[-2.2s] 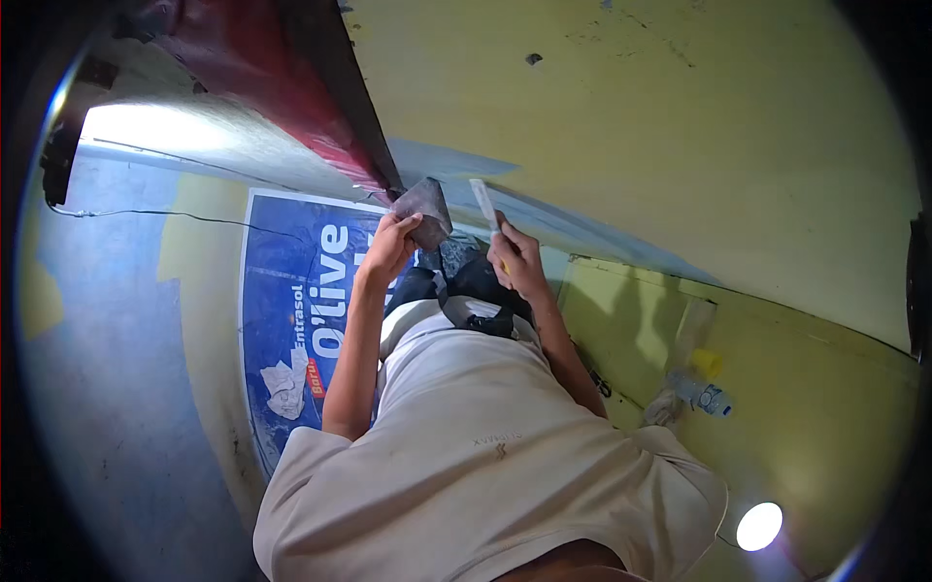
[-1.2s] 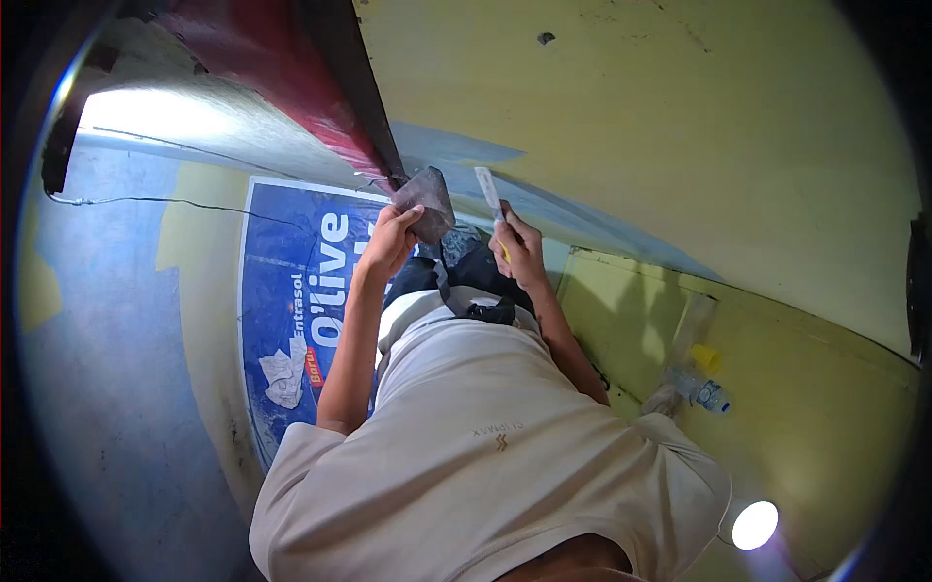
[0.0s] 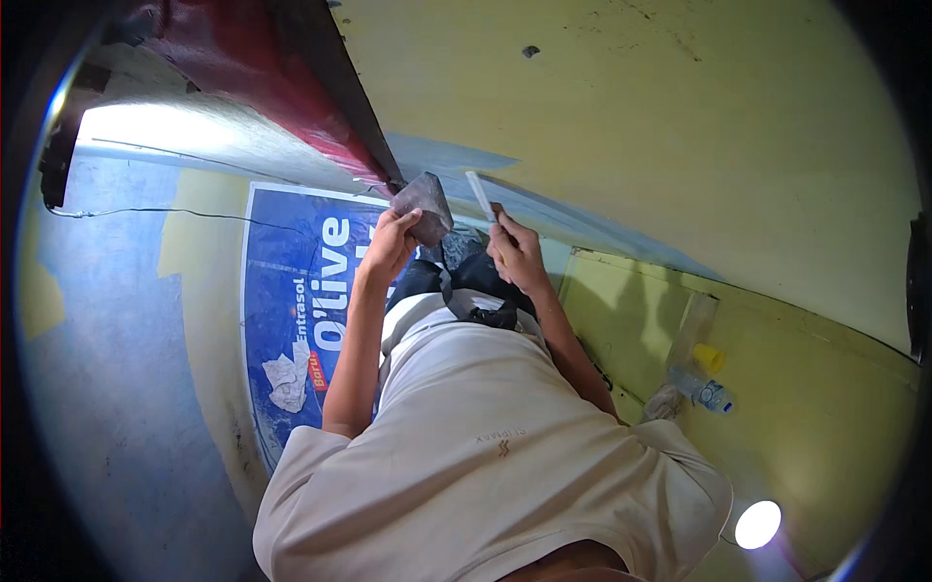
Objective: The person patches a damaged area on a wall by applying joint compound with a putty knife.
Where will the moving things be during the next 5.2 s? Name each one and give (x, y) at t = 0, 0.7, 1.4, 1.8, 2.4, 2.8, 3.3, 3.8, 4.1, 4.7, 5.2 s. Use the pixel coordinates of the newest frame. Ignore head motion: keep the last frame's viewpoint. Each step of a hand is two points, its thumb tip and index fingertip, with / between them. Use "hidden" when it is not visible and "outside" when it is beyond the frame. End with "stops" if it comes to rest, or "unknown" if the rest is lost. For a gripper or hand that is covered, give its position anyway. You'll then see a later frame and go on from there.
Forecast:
putty knife with yellow handle: (488, 211) (487, 211) (470, 206) (479, 207) (480, 204) (470, 199) (475, 200) (452, 199) (445, 194) (437, 190) (500, 206)
right hand: (494, 226)/(484, 211) (493, 224)/(483, 228) (472, 225)/(465, 218) (482, 220)/(474, 209) (484, 217)/(475, 221) (471, 214)/(465, 213) (476, 212)/(469, 206) (458, 213)/(454, 203) (451, 210)/(448, 201) (444, 202)/(442, 184) (507, 229)/(505, 210)

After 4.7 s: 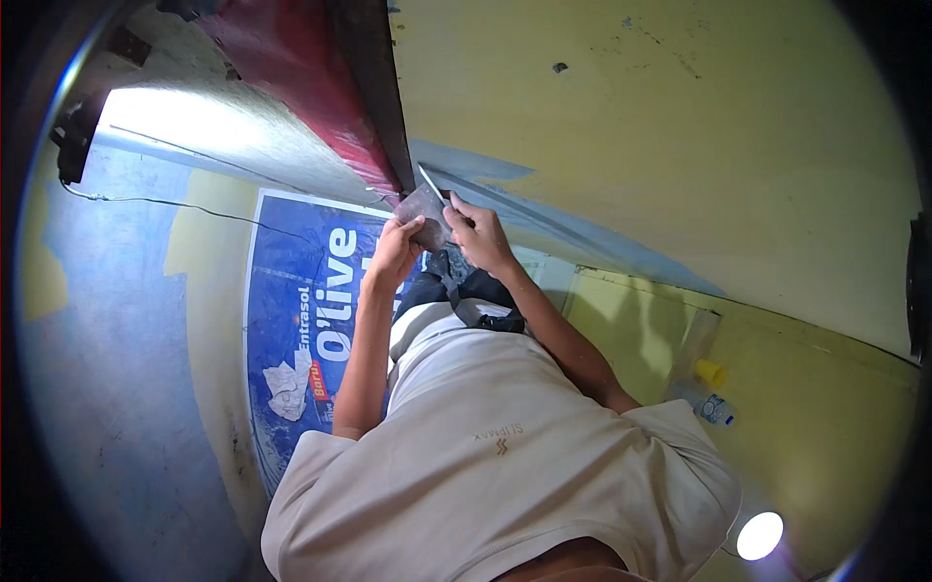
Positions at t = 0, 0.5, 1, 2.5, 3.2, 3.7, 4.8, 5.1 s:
putty knife with yellow handle: (443, 201) (504, 218) (488, 215) (488, 216) (495, 220) (491, 218) (475, 218) (476, 213)
right hand: (449, 213)/(448, 196) (509, 240)/(509, 222) (495, 235)/(487, 228) (493, 226)/(488, 243) (501, 234)/(499, 252) (494, 230)/(492, 249) (488, 234)/(486, 253) (487, 227)/(485, 245)

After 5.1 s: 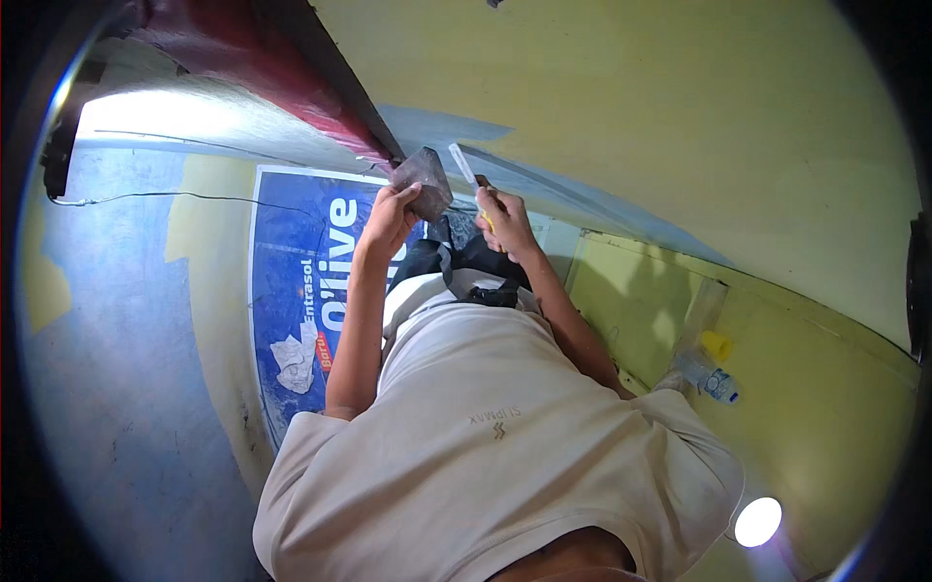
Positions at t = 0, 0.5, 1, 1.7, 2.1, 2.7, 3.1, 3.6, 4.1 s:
putty knife with yellow handle: (472, 180) (483, 184) (488, 180) (488, 180) (495, 181) (487, 180) (484, 177) stops

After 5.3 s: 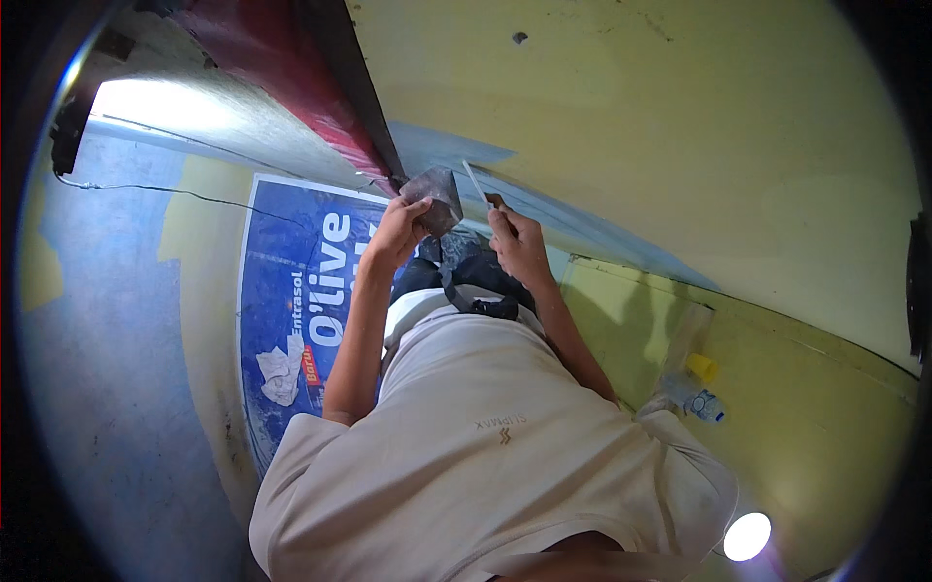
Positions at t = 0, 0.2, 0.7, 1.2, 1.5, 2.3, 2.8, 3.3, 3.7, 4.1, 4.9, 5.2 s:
putty knife with yellow handle: (485, 199) (486, 201) (495, 202) (492, 197) (489, 198) (488, 204) (502, 209) (484, 198) (498, 206) (492, 205) (479, 202) (472, 201)

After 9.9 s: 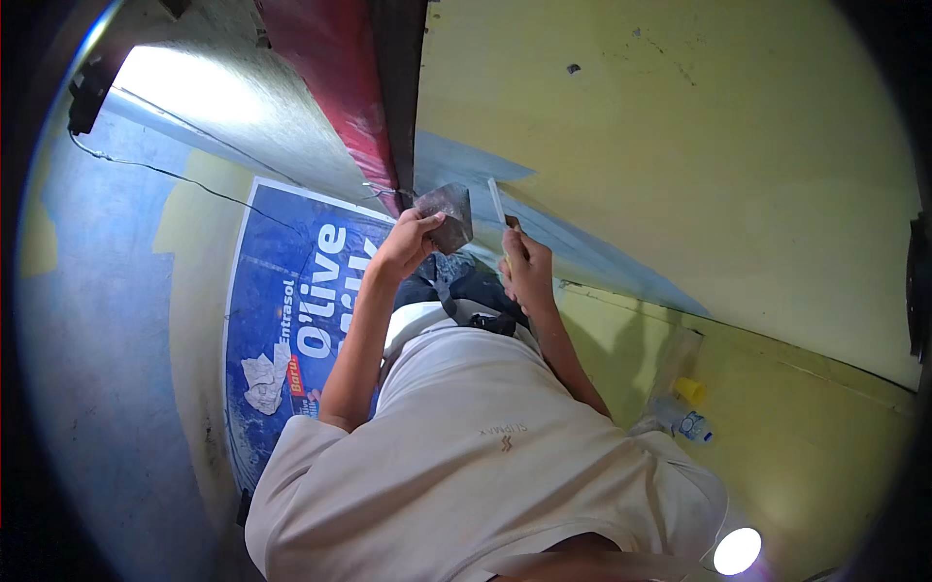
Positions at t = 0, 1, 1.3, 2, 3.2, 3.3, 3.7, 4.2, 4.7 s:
folded gray sandpaper: (449, 215) (448, 214) (446, 214) (443, 220) (438, 217) (437, 220) (437, 216) (474, 224) (471, 186)
putty knife with yellow handle: (502, 218) (505, 218) (504, 212) (489, 213) (483, 216) (498, 223) (473, 210) (546, 248) (545, 254)
left hand: (442, 212)/(453, 203) (445, 208)/(455, 201) (442, 211)/(452, 201) (439, 216)/(449, 207) (432, 218)/(442, 209) (432, 217)/(442, 209) (434, 215)/(443, 204) (482, 208)/(487, 205) (486, 210)/(488, 220)
right hand: (504, 230)/(492, 242) (510, 230)/(509, 219) (507, 231)/(502, 222) (502, 226)/(494, 231) (495, 233)/(486, 243) (500, 233)/(490, 246) (485, 229)/(476, 236) (551, 258)/(543, 252) (552, 265)/(545, 249)

